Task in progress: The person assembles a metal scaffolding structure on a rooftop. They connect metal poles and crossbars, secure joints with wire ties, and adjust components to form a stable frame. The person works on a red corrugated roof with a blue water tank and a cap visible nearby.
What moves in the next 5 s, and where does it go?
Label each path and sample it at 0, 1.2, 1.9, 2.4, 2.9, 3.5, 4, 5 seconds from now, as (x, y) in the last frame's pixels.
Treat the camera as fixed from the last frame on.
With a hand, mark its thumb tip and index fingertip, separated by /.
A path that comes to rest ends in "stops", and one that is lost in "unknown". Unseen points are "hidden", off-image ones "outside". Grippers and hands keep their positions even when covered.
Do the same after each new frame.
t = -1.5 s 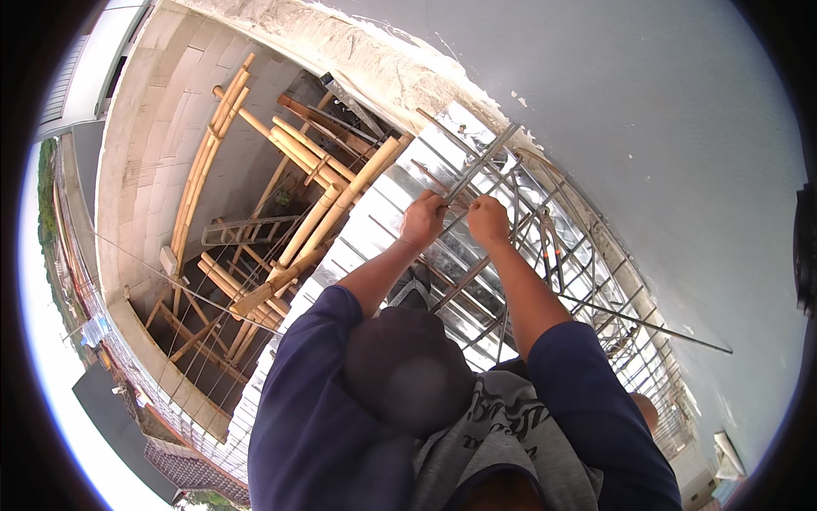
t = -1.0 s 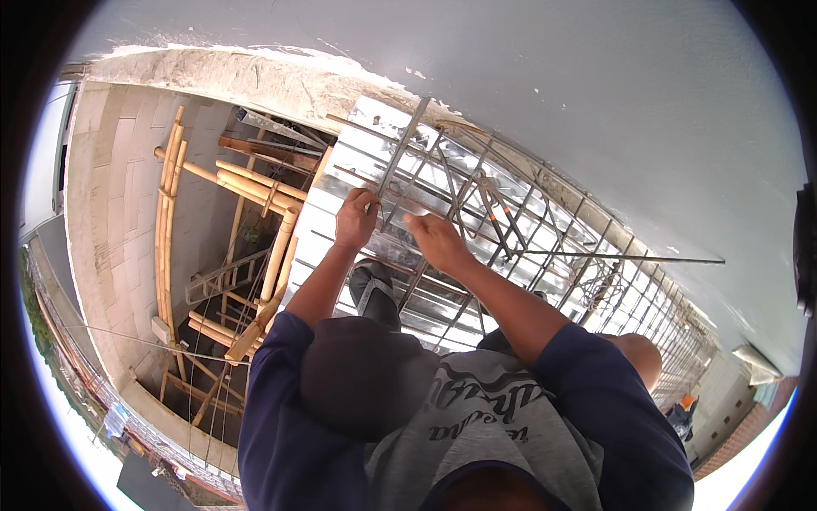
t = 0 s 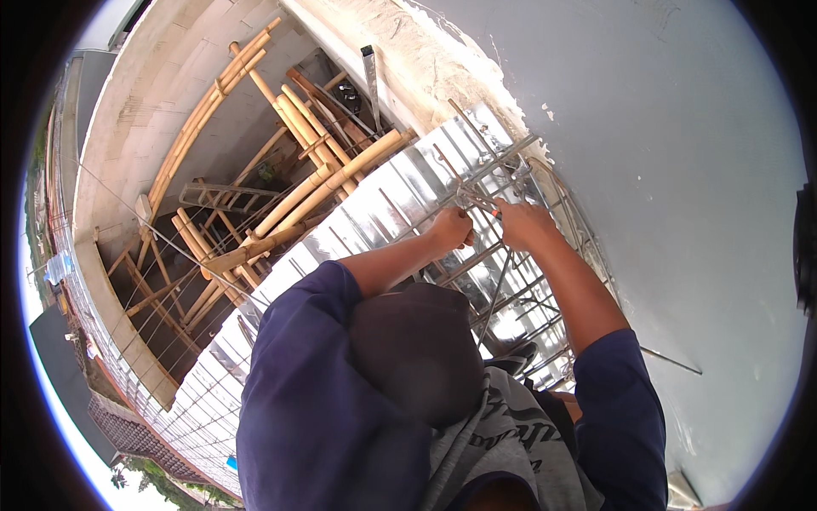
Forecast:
black and orange handled pincers: (489, 206) (491, 224) (497, 230) (496, 234) (487, 239) (491, 243) (498, 240) (489, 266)
left hand: (469, 220)/(470, 226) (481, 223)/(489, 198) (488, 230)/(502, 212) (487, 227)/(494, 211) (476, 236)/(490, 219) (486, 237)/(499, 225) (481, 238)/(491, 232) (470, 247)/(468, 244)
right hand: (513, 230)/(504, 204) (492, 249)/(504, 242) (508, 233)/(511, 232) (495, 251)/(506, 264) (490, 265)/(488, 271) (505, 271)/(508, 268) (502, 265)/(514, 249) (501, 293)/(496, 312)

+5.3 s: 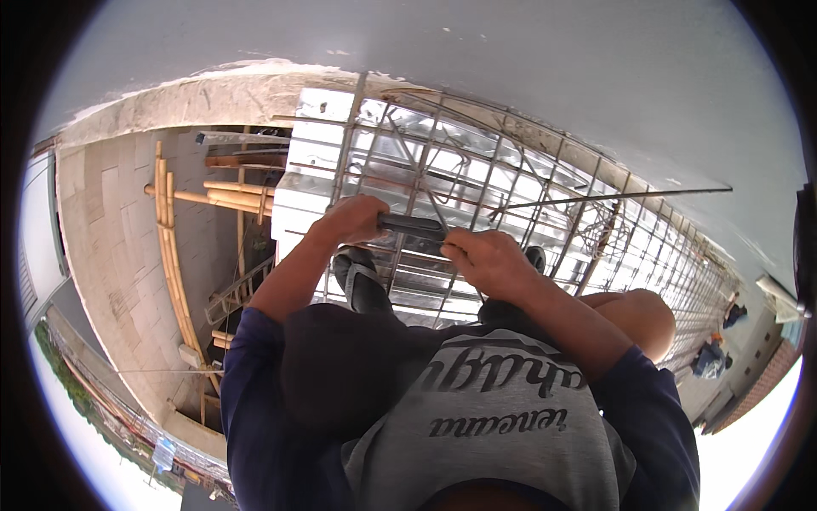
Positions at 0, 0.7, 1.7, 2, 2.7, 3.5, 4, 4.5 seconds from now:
black and orange handled pincers: (398, 224) (416, 222) (389, 203) (384, 192) (312, 225) (402, 167) (400, 166) (410, 212)
left hand: (381, 232)/(379, 223) (393, 221)/(400, 209) (368, 172)/(367, 182) (359, 168)/(362, 173) (302, 201)/(319, 200) (384, 192)/(393, 195) (388, 190)/(398, 199) (383, 212)/(394, 218)
right hand: (446, 250)/(452, 245) (403, 241)/(421, 241) (447, 235)/(456, 238) (438, 293)/(434, 292) (501, 229)/(511, 205) (406, 182)/(396, 163) (394, 185)/(384, 160) (389, 229)/(399, 236)

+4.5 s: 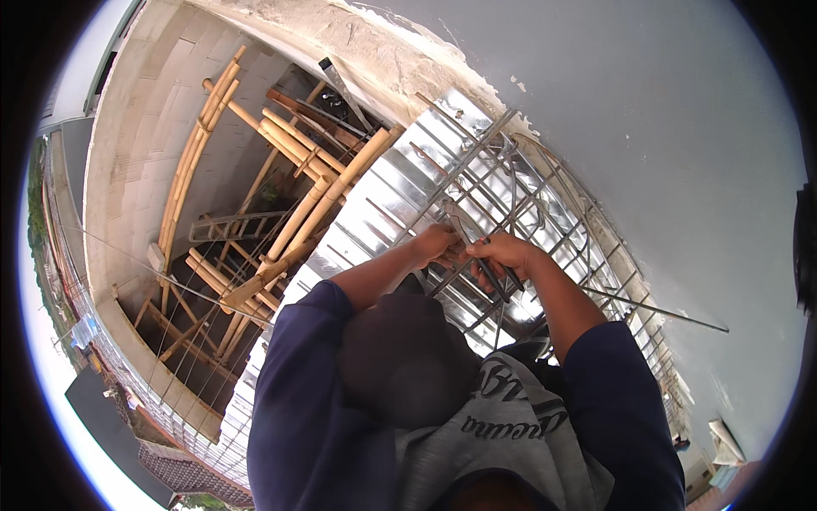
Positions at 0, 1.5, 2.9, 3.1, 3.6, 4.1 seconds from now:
black and orange handled pincers: (476, 244) hidden (538, 237) stops
thin piece of tie wire: hidden (643, 155) (685, 222) (679, 224) (640, 221) (646, 217)
left hand: (463, 234)/(466, 243) (674, 53)/(665, 62) (666, 234)/(649, 209) (669, 229)/(655, 210) (629, 230)/(614, 224) (630, 214)/(611, 208)
right hand: (471, 251)/(471, 261) (641, 197)/(614, 168) (702, 241)/(691, 231) (693, 245)/(682, 231) (656, 228)/(636, 227) (669, 232)/(648, 228)

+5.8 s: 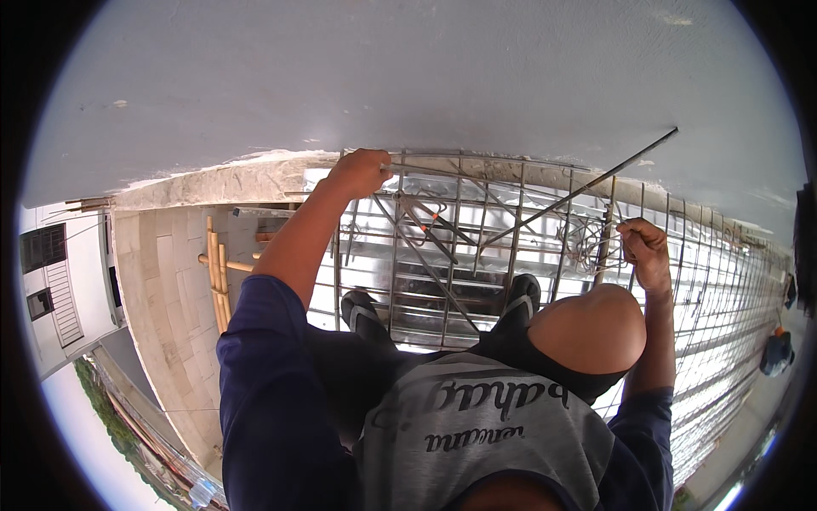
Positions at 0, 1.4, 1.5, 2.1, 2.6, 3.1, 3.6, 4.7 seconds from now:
long steel rebar rod: (585, 188) (463, 100) (392, 94) (307, 132) (314, 158) (310, 143) (306, 162) (311, 159)
thin piece of tie wire: (620, 222) (433, 154) (351, 158) (276, 178) (285, 192) (257, 107) (488, 139) (376, 189)
left hand: (388, 174)/(385, 164) (316, 178)/(326, 162) (308, 191)/(318, 168) (306, 179)/(308, 180) (321, 188)/(323, 185) (323, 180)/(324, 180) (324, 187)/(324, 184) (326, 189)/(326, 186)
right hand: (624, 231)/(617, 230) (394, 141)/(403, 143) (327, 147)/(340, 148) (272, 175)/(281, 171) (278, 190)/(290, 183) (252, 117)/(286, 131) (518, 143)/(505, 149) (382, 191)/(378, 189)

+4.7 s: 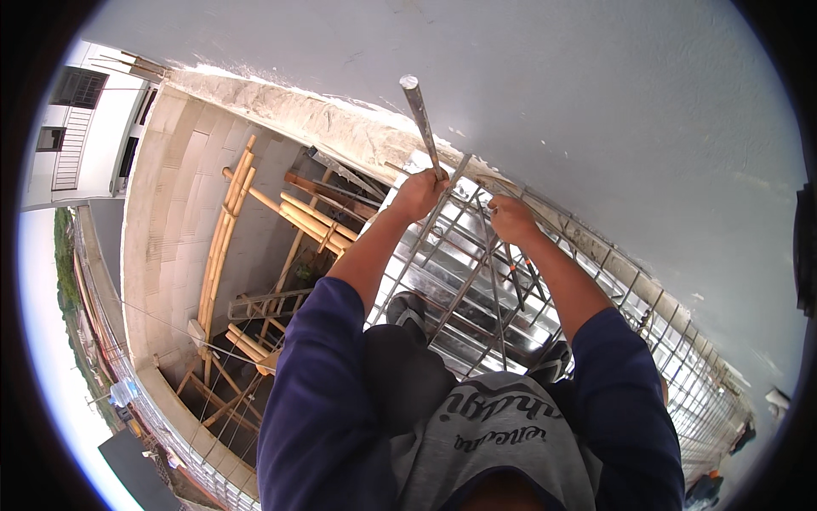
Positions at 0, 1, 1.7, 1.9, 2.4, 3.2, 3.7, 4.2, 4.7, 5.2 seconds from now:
long steel rebar rod: (429, 141) (380, 153) (367, 155) (370, 149) (365, 148) (353, 156) (339, 169) (337, 176) (430, 106) (422, 109)
right hand: (495, 215)/(489, 209) (483, 205)/(481, 205) (486, 191)/(483, 192) (487, 196)/(485, 198) (473, 199)/(473, 196) (458, 204)/(459, 204) (450, 199)/(453, 200) (467, 200)/(468, 195) (470, 178)/(465, 169) (469, 171)/(462, 167)

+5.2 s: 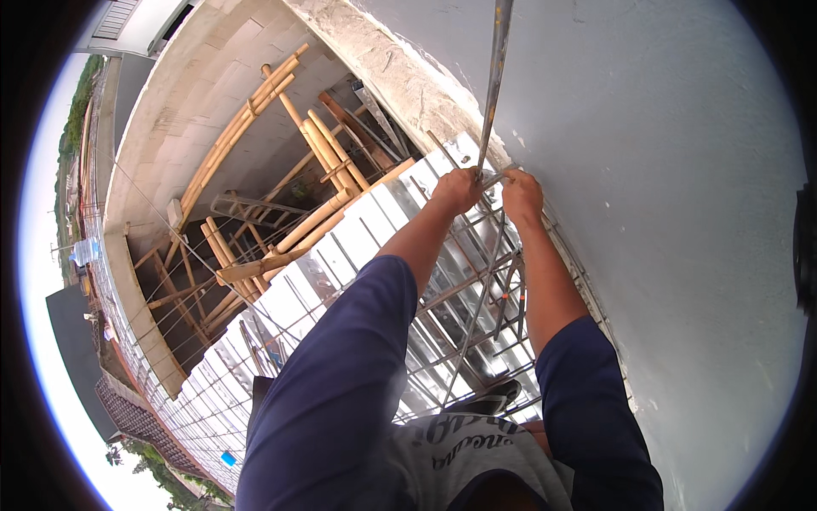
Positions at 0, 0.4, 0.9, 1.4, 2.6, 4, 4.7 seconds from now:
long steel rebar rod: (493, 96) (512, 110) (518, 129) (518, 137) (476, 140) (470, 124) (499, 145)
thin piece of tie wire: hidden hidden hidden hidden hidden (460, 380) (648, 346)
left hand: (480, 182)/(475, 177) (498, 158)/(493, 151) (499, 164)/(495, 158) (512, 162)/(505, 154) (491, 159)/(482, 128) (493, 163)/(477, 167) (508, 106)/(480, 101)
right hand: (510, 181)/(504, 173) (505, 177)/(503, 176) (496, 175)/(490, 170) (493, 163)/(494, 157) (482, 199)/(478, 186) (469, 385)/(460, 385) (655, 353)/(641, 347)

